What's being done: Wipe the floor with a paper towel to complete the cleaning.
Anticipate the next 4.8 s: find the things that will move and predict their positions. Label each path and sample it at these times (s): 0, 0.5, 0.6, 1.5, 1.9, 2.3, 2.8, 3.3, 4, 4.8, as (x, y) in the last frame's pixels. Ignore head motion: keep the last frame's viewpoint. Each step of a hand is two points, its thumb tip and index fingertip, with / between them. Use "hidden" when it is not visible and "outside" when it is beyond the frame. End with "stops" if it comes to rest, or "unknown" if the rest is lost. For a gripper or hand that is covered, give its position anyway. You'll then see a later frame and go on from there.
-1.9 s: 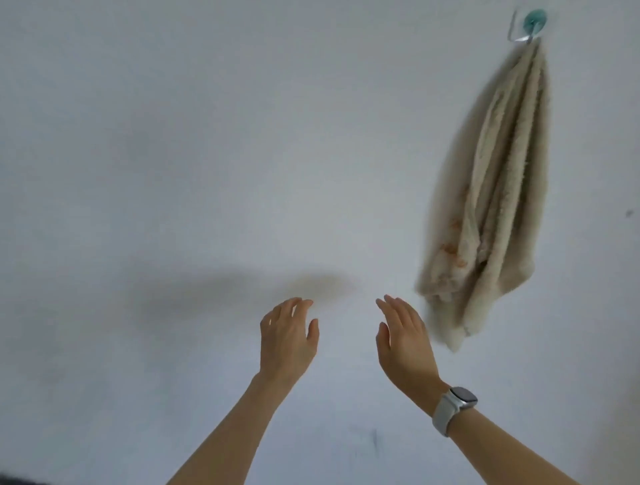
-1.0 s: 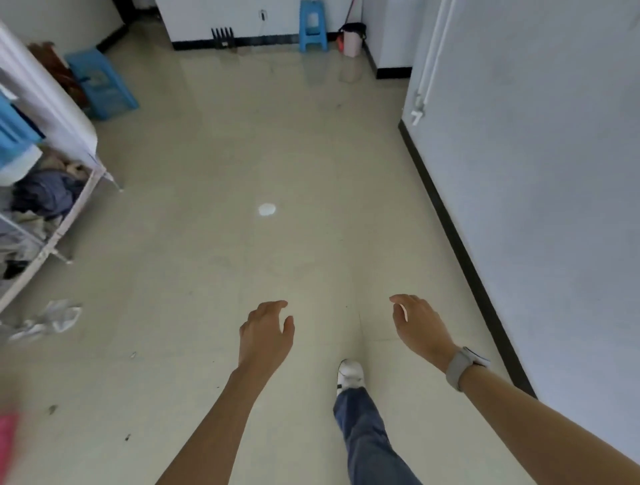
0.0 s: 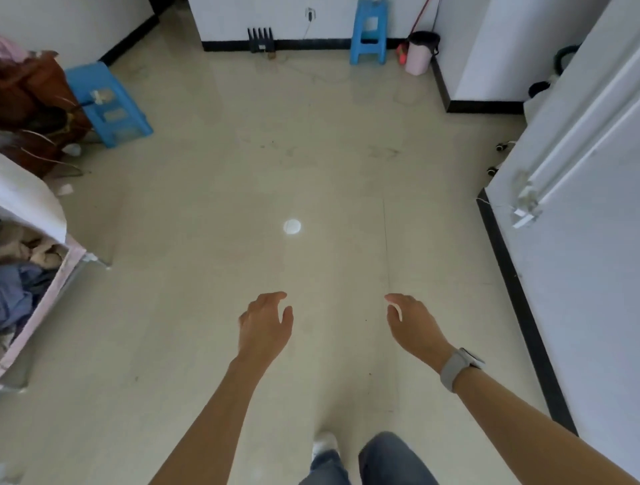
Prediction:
crumpled white paper towel: hidden (378, 0) (378, 0) (378, 0) (378, 0) (378, 0) (378, 0) (378, 0) (377, 2) outside
left hand: (286, 306)/(284, 292) (369, 135)/(365, 132) (372, 107)/(367, 105) (366, 27)/(363, 28) outside outside outside outside (371, 8)/(367, 10) outside
right hand: (392, 307)/(387, 294) (429, 145)/(425, 145) (425, 120)/(422, 121) (398, 31)/(398, 34) outside outside outside outside (380, 7)/(375, 6) outside

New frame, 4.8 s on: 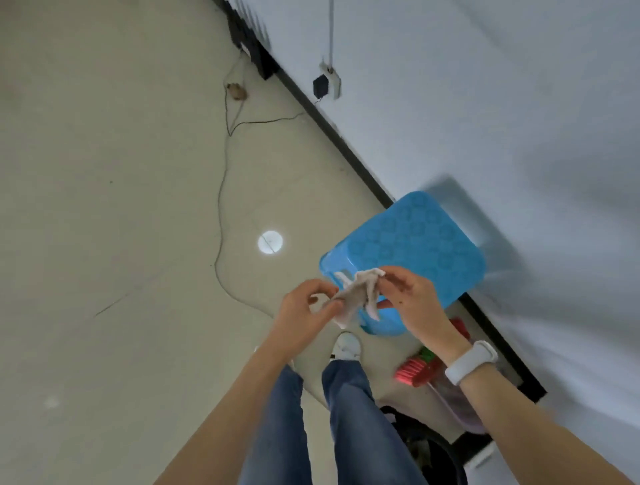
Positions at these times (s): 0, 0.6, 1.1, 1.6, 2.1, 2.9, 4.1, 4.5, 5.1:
crumpled white paper towel: (355, 294) outside outside outside outside outside hidden outside outside
left hand: (342, 302)/(342, 295) outside outside outside outside outside unknown
right hand: (376, 278)/(367, 277) outside outside outside outside outside unknown

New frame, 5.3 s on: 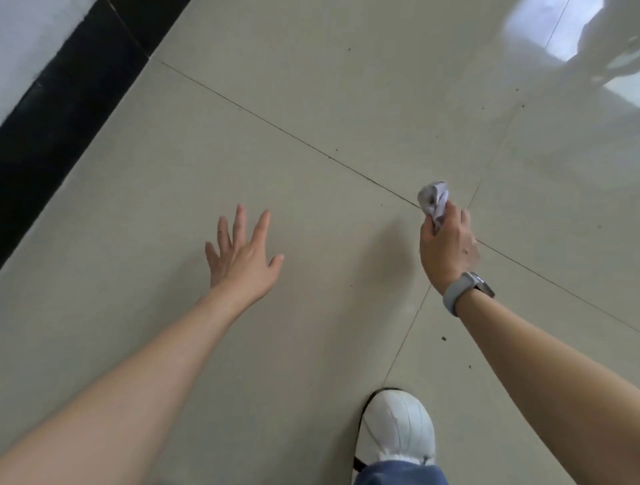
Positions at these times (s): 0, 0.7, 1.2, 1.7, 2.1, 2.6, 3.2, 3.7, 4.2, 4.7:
crumpled white paper towel: (434, 202) (358, 166) (301, 143) (266, 140) (202, 184) (157, 251) (168, 391) (177, 454) (48, 445) (96, 387)
left hand: (277, 250)/(261, 207) (252, 249)/(234, 210) (231, 316)/(172, 274) (227, 314)/(159, 277) (229, 315)/(152, 283) (186, 330)/(128, 307) (98, 450)/(18, 467) (93, 467)/(18, 468) (81, 480)/(27, 461) outside/(45, 476)
right hand: (434, 216)/(445, 209) (364, 194)/(360, 168) (312, 156)/(311, 139) (289, 156)/(272, 127) (232, 182)/(193, 170) (181, 239)/(135, 238) (193, 369)/(154, 386) (199, 435)/(165, 463) (85, 430)/(29, 441) (132, 380)/(78, 384)

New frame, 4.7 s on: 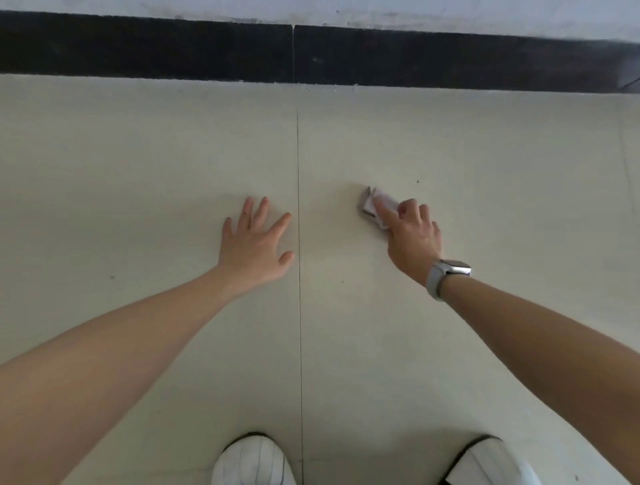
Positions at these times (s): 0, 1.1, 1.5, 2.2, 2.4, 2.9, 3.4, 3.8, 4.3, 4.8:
crumpled white paper towel: (378, 207) (584, 329) (540, 297) (270, 291) (256, 216) (212, 179) (189, 162) (89, 362) (49, 365) (11, 221)
left hand: (292, 249)/(287, 209) (424, 315)/(434, 277) (391, 278)/(393, 241) (196, 275)/(187, 236) (120, 311)/(87, 284) (87, 328)/(66, 308) (58, 336)/(1, 326) (42, 361)/outside (35, 376)/outside (25, 386)/outside
right hand: (397, 230)/(376, 193) (581, 357)/(589, 319) (541, 322)/(546, 288) (301, 310)/(265, 287) (266, 247)/(251, 206) (222, 205)/(208, 164) (200, 185)/(191, 151) (115, 346)/(92, 356) (78, 344)/(49, 364) (45, 237)/(4, 213)

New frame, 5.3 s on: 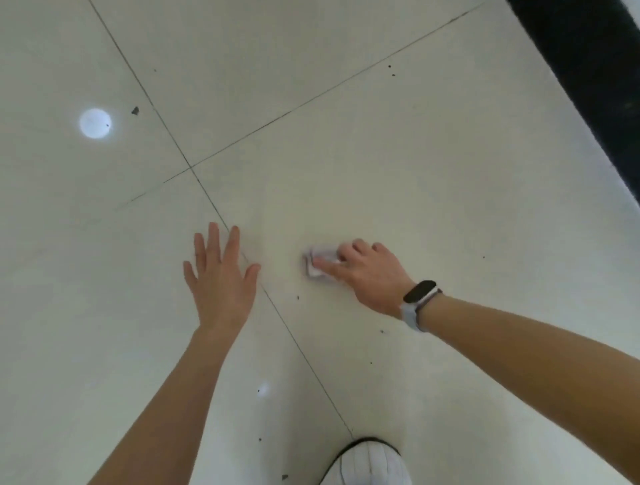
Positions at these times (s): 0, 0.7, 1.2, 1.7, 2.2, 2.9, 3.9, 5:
crumpled white paper towel: (322, 262) (378, 269) (499, 256) (557, 281) (404, 424) (536, 302) outside outside
left hand: (253, 261)/(231, 225) (243, 276)/(211, 240) (394, 292)/(385, 237) (392, 293)/(384, 236) (389, 294)/(381, 238) (438, 328)/(454, 273) outside outside
right hand: (354, 269)/(314, 253) (409, 293)/(367, 266) (498, 286)/(495, 246) (552, 301)/(566, 265) (439, 472)/(404, 441) (541, 340)/(535, 296) outside outside

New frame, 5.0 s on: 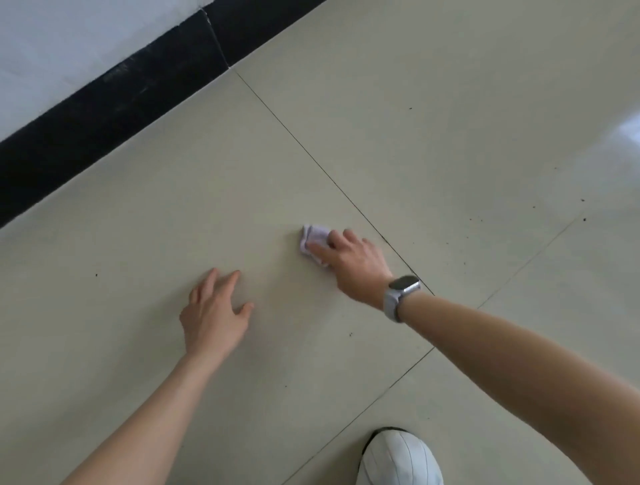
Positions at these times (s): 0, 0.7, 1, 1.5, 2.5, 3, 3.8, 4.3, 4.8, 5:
crumpled white paper towel: (315, 241) (281, 361) (442, 214) (449, 158) (418, 93) (369, 66) (387, 107) (463, 191) (446, 259) (411, 271)
left hand: (246, 301)/(232, 269) (224, 300)/(223, 275) (294, 270)/(284, 239) (345, 239)/(320, 167) (346, 219)/(310, 161) (347, 216)/(312, 158) (347, 217)/(311, 159) (343, 215)/(326, 167) (360, 273)/(351, 229) (352, 288)/(339, 249)
right hand: (342, 266)/(309, 240) (329, 366)/(290, 368) (456, 237)/(435, 213) (471, 176)/(444, 159) (433, 112)/(412, 94) (387, 86)/(364, 67) (409, 124)/(379, 109) (497, 199)/(470, 187) (457, 283)/(436, 268) (419, 299)/(402, 273)

